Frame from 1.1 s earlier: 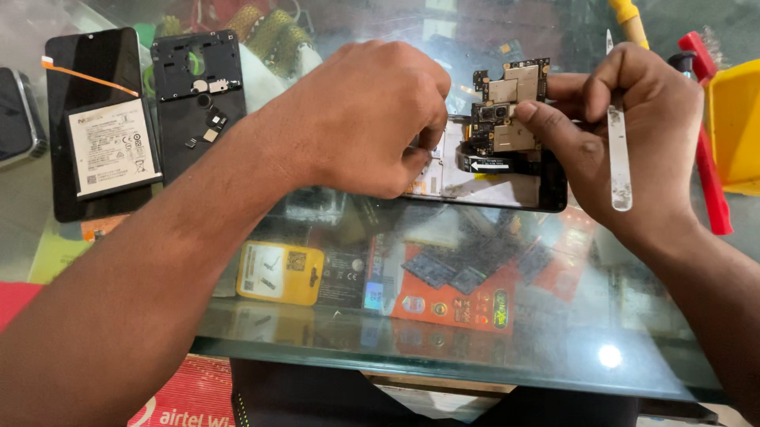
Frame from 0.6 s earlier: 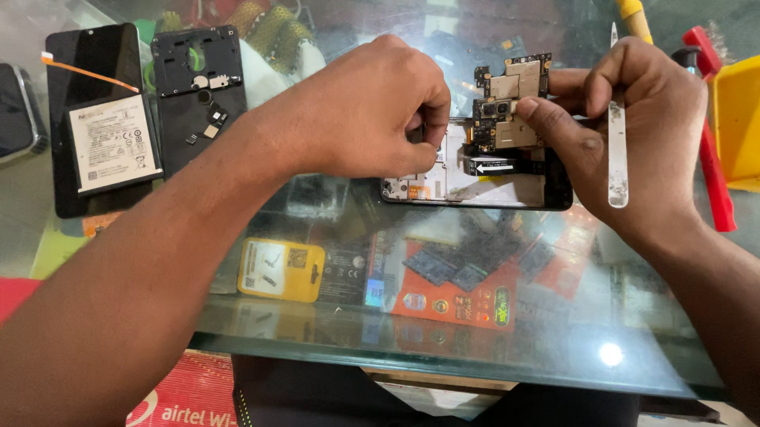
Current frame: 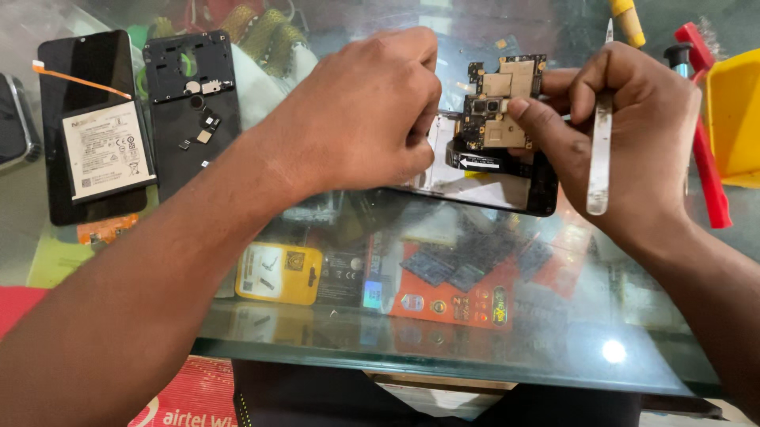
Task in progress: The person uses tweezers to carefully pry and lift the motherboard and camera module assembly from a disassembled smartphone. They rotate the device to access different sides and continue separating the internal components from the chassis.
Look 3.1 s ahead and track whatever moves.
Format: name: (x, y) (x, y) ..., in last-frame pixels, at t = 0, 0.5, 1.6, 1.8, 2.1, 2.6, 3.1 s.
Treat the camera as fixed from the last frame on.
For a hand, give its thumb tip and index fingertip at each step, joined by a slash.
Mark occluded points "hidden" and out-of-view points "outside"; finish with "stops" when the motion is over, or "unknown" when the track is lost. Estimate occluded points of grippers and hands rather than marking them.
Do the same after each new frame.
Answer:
metal tweezers: (602, 119) (554, 134) (534, 147) (534, 151) (531, 154) (533, 150) (554, 135)
phone motherboard with camera module: (501, 104) (493, 97) (477, 107) (466, 113) (458, 117) (459, 120) (471, 117)
open smartphone chassis: (465, 165) (460, 152) (450, 149) (449, 158) (447, 163) (448, 167) (455, 167)
small black SIM tray: hidden hidden (424, 102) (420, 107) (414, 87) (409, 88) (406, 90)
left hand: (415, 146)/(400, 136) (413, 134)/(406, 125) (418, 75)/(413, 71) (411, 85)/(405, 78) (409, 74)/(401, 67) (414, 98)/(397, 71) (414, 115)/(397, 64)
right hand: (521, 98)/(577, 123) (462, 193)/(534, 126) (463, 210)/(473, 88) (464, 221)/(462, 90) (464, 228)/(457, 96) (467, 223)/(486, 130) (480, 169)/(534, 142)

